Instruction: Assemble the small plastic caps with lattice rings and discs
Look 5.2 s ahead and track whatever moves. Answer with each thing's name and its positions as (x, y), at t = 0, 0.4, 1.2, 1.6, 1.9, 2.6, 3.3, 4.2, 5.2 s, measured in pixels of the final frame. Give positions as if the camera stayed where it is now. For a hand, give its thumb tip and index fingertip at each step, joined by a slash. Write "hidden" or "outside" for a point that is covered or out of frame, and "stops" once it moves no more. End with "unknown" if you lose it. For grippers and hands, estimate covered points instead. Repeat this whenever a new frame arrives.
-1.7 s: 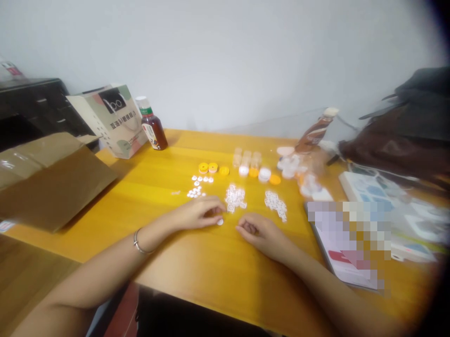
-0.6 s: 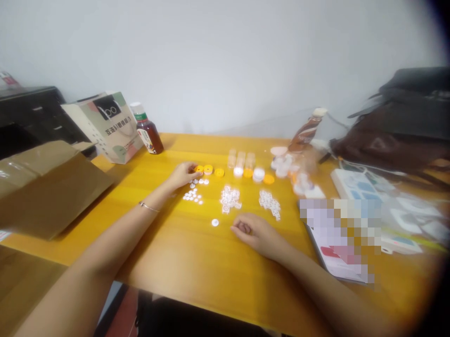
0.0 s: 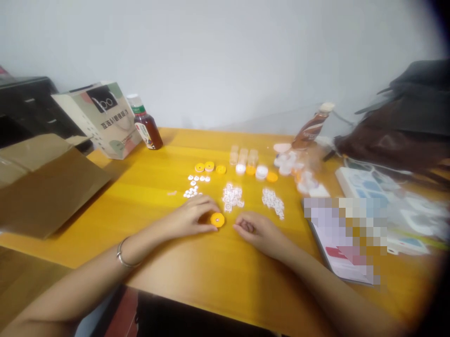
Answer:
tiny translucent plastic piece: (174, 193) (174, 193) (174, 193) (175, 192) (174, 192) (182, 192) (215, 211) (216, 214) hidden
left hand: (217, 230)/(223, 216) (198, 200)/(201, 194) (170, 194)/(170, 193) (172, 191)/(172, 193) (172, 190)/(172, 192) (181, 193)/(181, 193) (217, 213)/(214, 214) (215, 219)/(217, 216) (216, 221)/(218, 219)
right hand: (237, 225)/(241, 232) (237, 226)/(241, 232) (237, 226)/(242, 232) (237, 225)/(241, 232) (237, 225)/(241, 233) (237, 219)/(240, 227) (218, 214)/(218, 217) (221, 224)/(221, 218) (222, 226)/(220, 218)

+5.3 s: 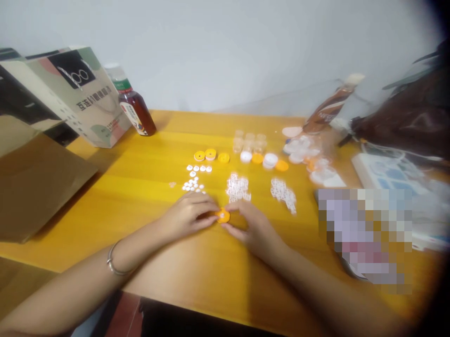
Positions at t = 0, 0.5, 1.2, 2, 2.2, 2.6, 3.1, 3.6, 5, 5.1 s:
left hand: (218, 217)/(222, 213) (215, 223)/(227, 216) (214, 224)/(225, 217) (208, 207)/(214, 203) (204, 197)/(207, 194) (205, 200)/(205, 202) (205, 200)/(204, 200) (217, 219)/(217, 218) (213, 222)/(222, 220) (211, 220)/(222, 218)

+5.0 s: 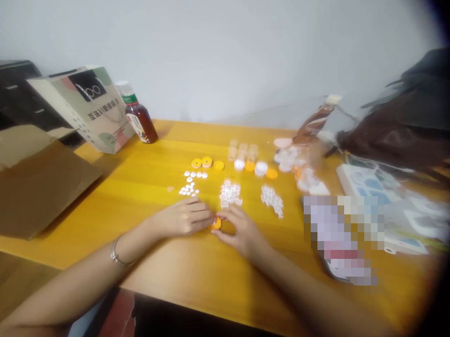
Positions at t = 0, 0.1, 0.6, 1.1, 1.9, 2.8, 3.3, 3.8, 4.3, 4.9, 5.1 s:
left hand: (206, 223)/(215, 222) (204, 221)/(215, 220) (204, 223)/(217, 220) (205, 224)/(218, 221) (202, 227)/(217, 221) (188, 196)/(193, 193) (191, 201)/(196, 204) (190, 199)/(193, 202) unknown

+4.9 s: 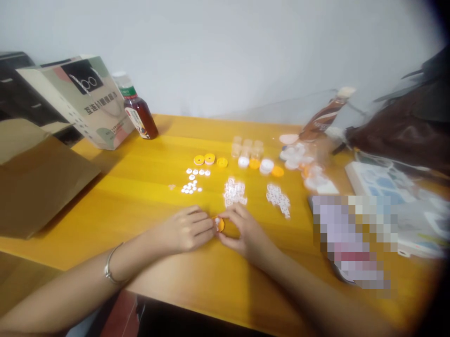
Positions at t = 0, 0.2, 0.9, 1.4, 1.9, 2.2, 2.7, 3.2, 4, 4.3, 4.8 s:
left hand: (210, 233)/(214, 232) (211, 234)/(215, 232) (211, 235)/(221, 232) (212, 236)/(222, 236) (215, 232)/(218, 232) (213, 234)/(215, 234) (215, 240)/(210, 241) (208, 239)/(207, 241) (201, 242)/(203, 248) (196, 237)/(215, 239) (216, 226)/(220, 215)
right hand: (221, 231)/(217, 222) (221, 231)/(217, 222) (220, 232)/(217, 223) (220, 235)/(215, 223) (219, 235)/(217, 228) (220, 236)/(219, 229) (221, 239)/(220, 233) (219, 239)/(216, 230) (217, 239)/(214, 229) (217, 238)/(213, 228) (221, 230)/(218, 218)

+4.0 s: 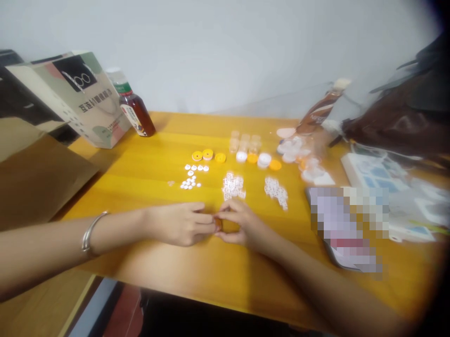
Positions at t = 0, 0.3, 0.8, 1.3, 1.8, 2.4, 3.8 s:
orange plastic cap: (218, 224) (217, 225) (218, 216) (218, 212) (217, 213) (220, 214) (219, 217)
small white plastic disc: hidden (214, 230) (217, 219) (217, 216) (216, 216) (216, 217) hidden
left hand: (202, 235)/(204, 241) (197, 230)/(215, 232) (215, 219)/(220, 209) (212, 211)/(217, 208) (213, 213)/(218, 208) (211, 219)/(221, 211) (215, 215)/(218, 214)
right hand: (218, 232)/(214, 222) (217, 231)/(213, 222) (221, 223)/(218, 212) (220, 219)/(218, 210) (219, 219)/(216, 212) (219, 219)/(217, 213) (219, 222)/(216, 218)

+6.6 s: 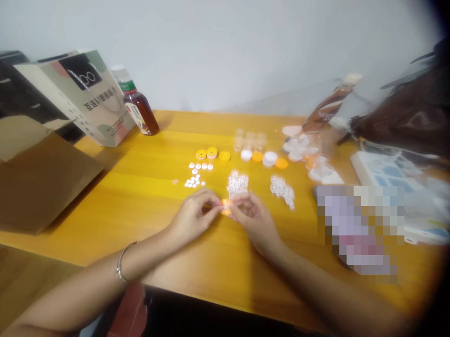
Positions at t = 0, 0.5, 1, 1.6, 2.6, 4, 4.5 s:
white lattice cap: (246, 155) (246, 155) (246, 155) (246, 155) (216, 184) (225, 205) (224, 209)
left hand: (221, 206)/(222, 208) (223, 207)/(219, 202) (223, 204)/(221, 201) (227, 174)/(231, 173) (211, 181)/(219, 175) (225, 214)/(233, 197) (224, 219)/(235, 201)
right hand: (229, 204)/(237, 203) (229, 205)/(236, 203) (228, 208)/(226, 199) (225, 216)/(224, 199) (229, 209)/(229, 195) (227, 213)/(228, 199) (230, 215)/(230, 205)

